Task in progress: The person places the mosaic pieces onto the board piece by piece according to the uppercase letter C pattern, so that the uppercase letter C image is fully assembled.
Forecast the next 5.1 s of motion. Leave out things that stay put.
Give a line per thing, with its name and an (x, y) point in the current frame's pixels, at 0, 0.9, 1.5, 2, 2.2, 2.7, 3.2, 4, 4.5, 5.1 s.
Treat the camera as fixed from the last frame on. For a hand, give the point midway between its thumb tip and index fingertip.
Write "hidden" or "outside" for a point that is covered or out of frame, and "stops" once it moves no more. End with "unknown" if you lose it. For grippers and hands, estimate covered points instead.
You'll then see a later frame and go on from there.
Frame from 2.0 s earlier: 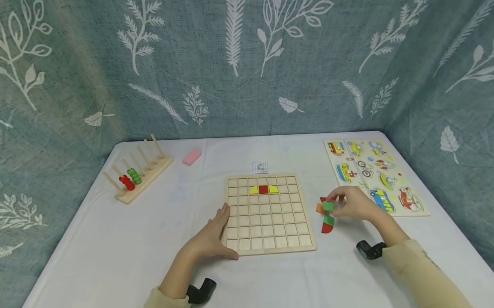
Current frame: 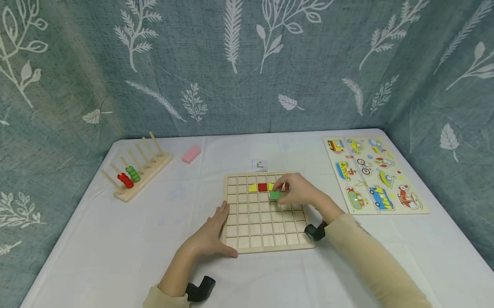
green square tile: (274, 195) (254, 195) stops
right hand: (265, 195) (245, 194) (244, 196) (244, 196) (244, 197) (244, 196) (248, 194) (266, 192) (283, 200) (303, 212)

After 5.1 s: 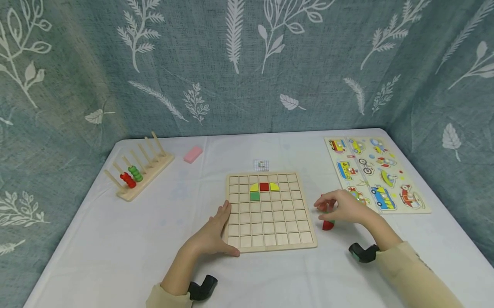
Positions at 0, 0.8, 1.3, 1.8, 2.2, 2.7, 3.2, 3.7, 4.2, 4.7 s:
green square tile: (332, 222) (332, 222) (331, 220) (331, 219) (330, 218) (328, 215) (321, 209) (307, 207) (294, 205) (284, 204)
right hand: (305, 211) (318, 215) (320, 217) (321, 218) (322, 217) (318, 214) (313, 208) (299, 207) (286, 205) (277, 203)

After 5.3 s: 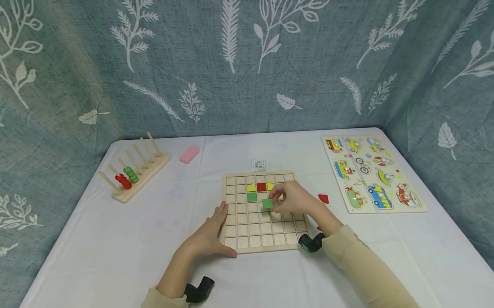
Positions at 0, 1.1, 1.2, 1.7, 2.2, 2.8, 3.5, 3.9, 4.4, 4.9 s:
green square tile: (267, 204) (253, 205) stops
right hand: (261, 203) (246, 205) (246, 205) (246, 205) (246, 206) (251, 204) (270, 201) (284, 206) (299, 215) (307, 222)

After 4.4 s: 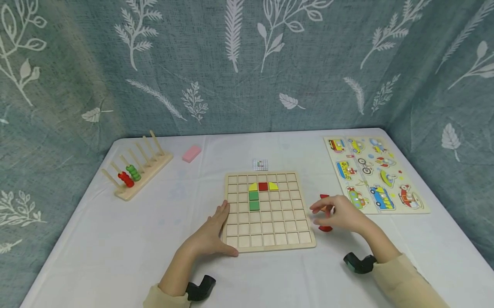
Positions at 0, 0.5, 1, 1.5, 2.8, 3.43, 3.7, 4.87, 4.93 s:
red quarter-circle tile: (326, 228) (326, 228) (325, 228) (325, 228) (313, 218) (292, 216) (282, 214) (255, 214) (255, 214)
right hand: (301, 215) (309, 222) (311, 226) (312, 226) (300, 219) (281, 216) (272, 214) (245, 215) (245, 215)

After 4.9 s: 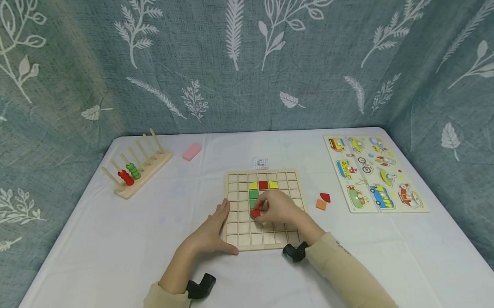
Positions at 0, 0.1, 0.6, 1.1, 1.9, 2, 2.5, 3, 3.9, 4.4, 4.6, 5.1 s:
right hand: (245, 214) (245, 214) (245, 214) (245, 214) (252, 212) (254, 211) (267, 208) (281, 205) (305, 203) (310, 203) stops

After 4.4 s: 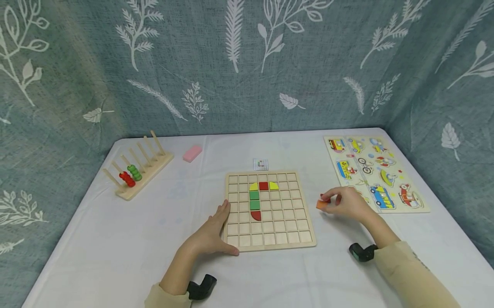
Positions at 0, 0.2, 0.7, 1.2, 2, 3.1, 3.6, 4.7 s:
orange square tile: (322, 204) (322, 205) (322, 206) (322, 207) (315, 206) (285, 207) (272, 210) (266, 215)
right hand: (310, 204) (310, 205) (310, 207) (311, 207) (306, 206) (275, 208) (262, 211) (257, 215)

